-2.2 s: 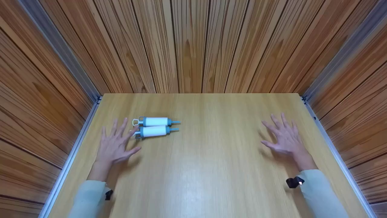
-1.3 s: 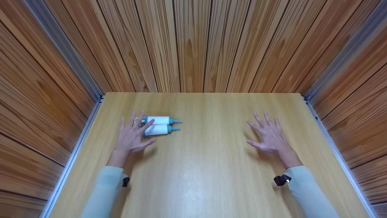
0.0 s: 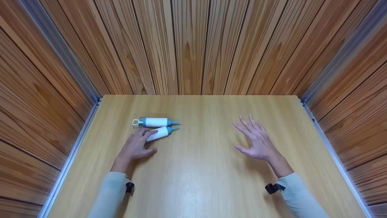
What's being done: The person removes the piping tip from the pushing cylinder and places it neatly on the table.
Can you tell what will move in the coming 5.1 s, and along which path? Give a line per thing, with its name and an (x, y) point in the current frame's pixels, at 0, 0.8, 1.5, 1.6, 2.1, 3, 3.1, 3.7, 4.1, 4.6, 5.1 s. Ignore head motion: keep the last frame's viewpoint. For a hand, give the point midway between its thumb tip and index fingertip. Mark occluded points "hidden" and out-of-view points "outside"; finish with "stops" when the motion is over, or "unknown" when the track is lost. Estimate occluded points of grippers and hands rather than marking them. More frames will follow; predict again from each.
white piping cylinder with plunger: (155, 134) (157, 137) (159, 137) (159, 136) (165, 136) (175, 136) (177, 136) (184, 134) (190, 135) (195, 136) (196, 137)
blue piping tip: (172, 130) (173, 130) (176, 131) (177, 132) (184, 131) (196, 133) (198, 133) (206, 131) (213, 133) (219, 135) (220, 136)
left hand: (159, 140) (158, 140) (161, 140) (161, 140) (165, 139) (177, 139) (180, 139) (187, 138) (193, 140) (198, 140) (199, 142)
right hand: (237, 135) (239, 137) (239, 138) (239, 138) (237, 138) (231, 140) (229, 140) (225, 136) (222, 135) (219, 135) (218, 137)

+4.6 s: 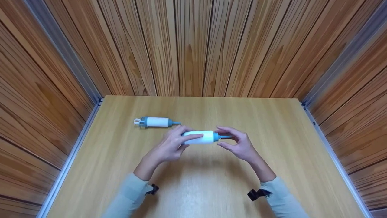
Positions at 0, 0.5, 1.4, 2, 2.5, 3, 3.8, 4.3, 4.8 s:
white piping cylinder with plunger: (197, 137) (197, 139) (199, 143) (198, 144) stops
blue piping tip: (220, 137) (221, 138) (223, 142) (223, 143) stops
left hand: (199, 142) (200, 144) (204, 147) stops
right hand: (220, 137) (219, 139) (220, 143) (220, 145) stops

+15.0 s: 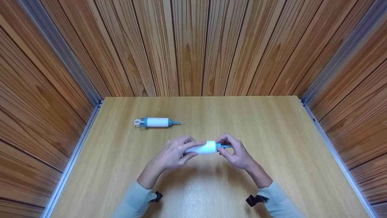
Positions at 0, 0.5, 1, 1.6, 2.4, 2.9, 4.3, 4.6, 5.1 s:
white piping cylinder with plunger: (199, 148) (199, 148) (199, 149) (199, 149) (199, 148) (199, 148) (195, 139) (193, 135) (190, 132)
left hand: (204, 150) (204, 150) (204, 150) (204, 150) (204, 150) (204, 149) (199, 141) (197, 137) (194, 134)

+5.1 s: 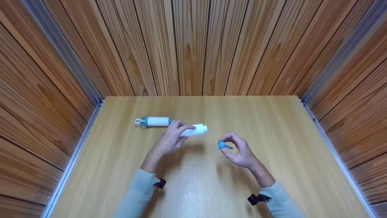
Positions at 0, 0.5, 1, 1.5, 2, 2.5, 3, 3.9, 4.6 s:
white piping cylinder with plunger: (190, 131) (187, 136) (184, 139) (181, 139) (181, 136) stops
left hand: (194, 133) (191, 137) (187, 141) (185, 141) (186, 138) (186, 138) (186, 138) (188, 138) (190, 136)

